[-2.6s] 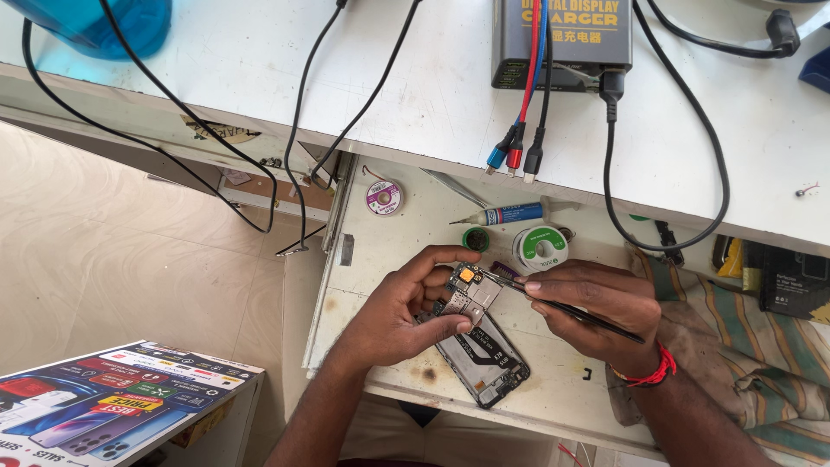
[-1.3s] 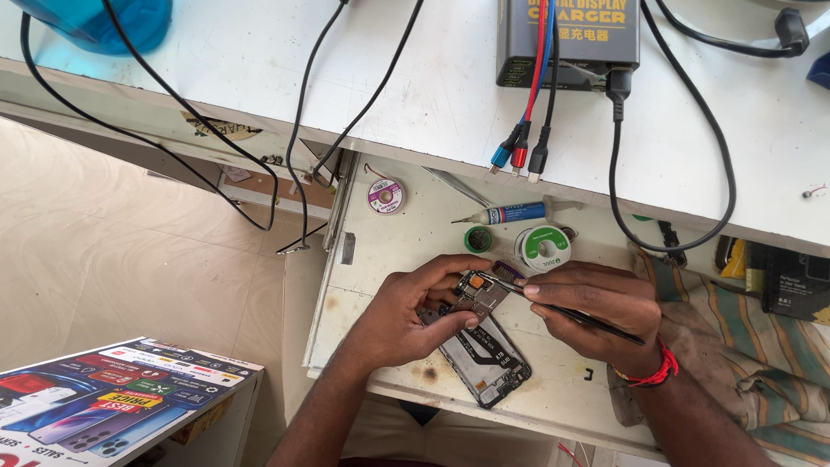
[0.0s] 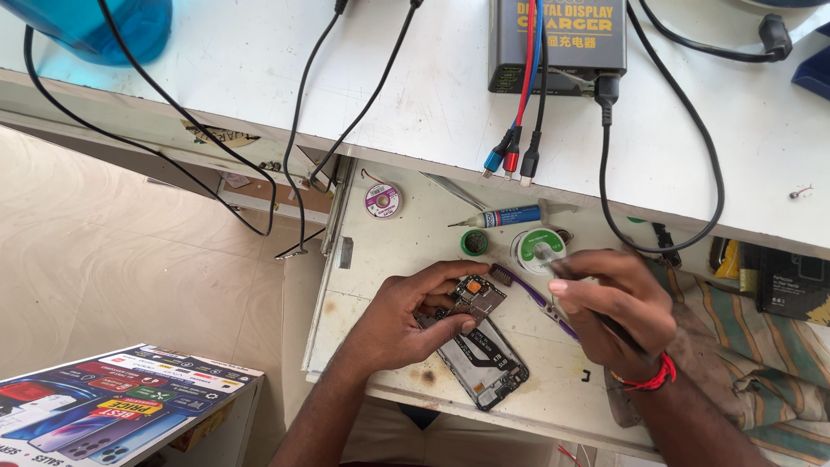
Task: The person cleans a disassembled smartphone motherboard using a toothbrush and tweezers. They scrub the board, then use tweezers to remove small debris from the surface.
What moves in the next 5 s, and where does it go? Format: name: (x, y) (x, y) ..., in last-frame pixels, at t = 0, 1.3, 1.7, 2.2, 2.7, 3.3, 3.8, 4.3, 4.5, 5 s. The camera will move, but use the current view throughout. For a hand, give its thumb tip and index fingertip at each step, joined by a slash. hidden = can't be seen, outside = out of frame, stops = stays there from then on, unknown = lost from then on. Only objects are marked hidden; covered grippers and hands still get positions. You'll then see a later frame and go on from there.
smartphone motherboard: (476, 297) (476, 298) (476, 296) (468, 279) (443, 254) (433, 256) (429, 257) (437, 255) (442, 257) (457, 274)
black tweezers: (597, 306) (602, 283) (582, 280) (529, 278) (513, 290) (508, 320) (519, 321) (526, 317) stops
left hand: (475, 324)/(484, 266) (476, 323)/(485, 265) (475, 321)/(485, 264) (465, 305)/(464, 246) (456, 295)/(427, 216) (453, 305)/(419, 214) (451, 305)/(416, 219) (457, 297)/(432, 218) (458, 299)/(435, 219) (473, 324)/(464, 235)
right hand: (558, 294)/(562, 279) (576, 278)/(567, 256) (560, 302)/(549, 275) (515, 328)/(505, 286) (504, 337)/(494, 302) (519, 375)/(495, 339) (533, 340)/(506, 333) (519, 316)/(507, 298) (524, 327)/(516, 317) (519, 328)/(523, 310)

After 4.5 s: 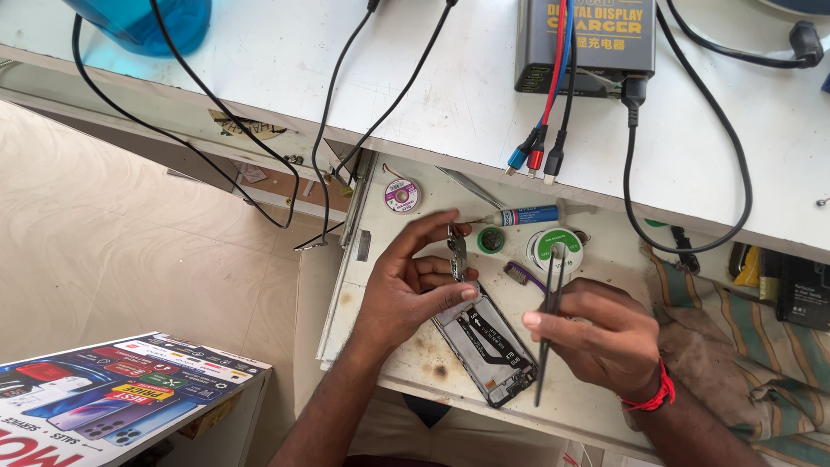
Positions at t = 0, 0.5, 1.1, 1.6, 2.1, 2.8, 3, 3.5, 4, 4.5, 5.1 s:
smartphone motherboard: (458, 254) (473, 272) (471, 270) (472, 271) (469, 266) (460, 258) (458, 258) (455, 256) (442, 270) (445, 271) (446, 275)
black tweezers: (547, 324) (543, 322) (551, 348) (547, 347) (534, 347) (558, 349) (536, 319) (540, 301) (547, 297) (553, 292) (546, 289)
left hand: (473, 296)/(452, 217) (487, 321)/(481, 233) (487, 321)/(481, 235) (490, 321)/(482, 237) (489, 312)/(473, 230) (475, 294)/(456, 227) (470, 303)/(451, 220) (458, 294)/(450, 210) (458, 290)/(440, 240) (461, 291)/(445, 244) (463, 293)/(447, 248)
right hand: (538, 327)/(531, 316) (533, 328)/(538, 309) (544, 356)/(545, 343) (548, 349)/(542, 343) (532, 345)/(525, 347) (528, 354)/(521, 346) (539, 332)/(537, 322) (535, 307)/(537, 291) (548, 302)/(551, 283) (558, 298)/(559, 284) (553, 298)/(553, 281)

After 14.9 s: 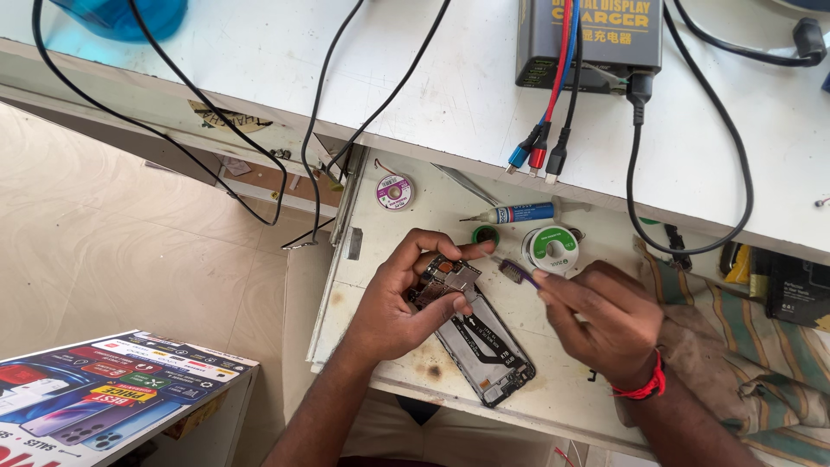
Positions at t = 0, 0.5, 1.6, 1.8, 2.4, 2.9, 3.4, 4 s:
smartphone motherboard: (445, 282) (445, 278) (444, 279) (444, 278) (440, 277) (448, 280) (397, 327) (375, 343)
black tweezers: (547, 287) (547, 284) (546, 293) (546, 293) (591, 301) (601, 381) (598, 384) (572, 383)
left hand: (460, 298)/(453, 258) (459, 301)/(449, 256) (459, 296)/(450, 257) (462, 298)/(451, 257) (464, 272)/(463, 256) (473, 277)/(471, 253) (418, 336)/(409, 293) (387, 360)/(369, 297)
right hand: (544, 282)/(544, 268) (550, 283)/(549, 268) (551, 292)/(549, 276) (554, 291)/(554, 276) (573, 293)/(583, 288) (572, 366)/(578, 364) (574, 365)/(584, 355) (547, 353)/(560, 335)

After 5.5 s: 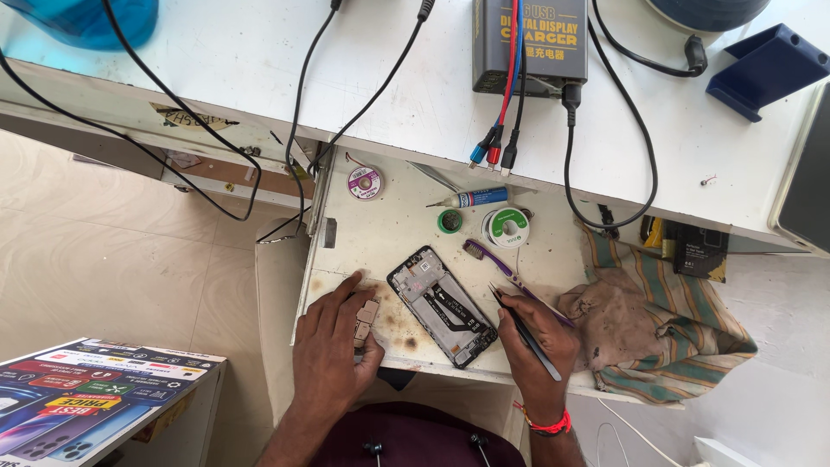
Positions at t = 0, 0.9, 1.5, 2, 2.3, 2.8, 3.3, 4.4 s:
black tweezers: (527, 335) (524, 334) (538, 323) (536, 323) (548, 308) (544, 293) (545, 295) (551, 291)
left hand: (365, 338)/(366, 292) (367, 340)/(367, 293) (368, 341)/(369, 294) (379, 338)/(371, 294) (378, 345)/(364, 302) (309, 263)/(277, 243) (307, 231)/(298, 224) (318, 234)/(299, 222)
right hand: (501, 313)/(508, 297) (500, 312)/(507, 297) (510, 306)/(513, 292) (521, 319)/(529, 305) (514, 300)/(519, 289) (511, 287)/(516, 283) stops

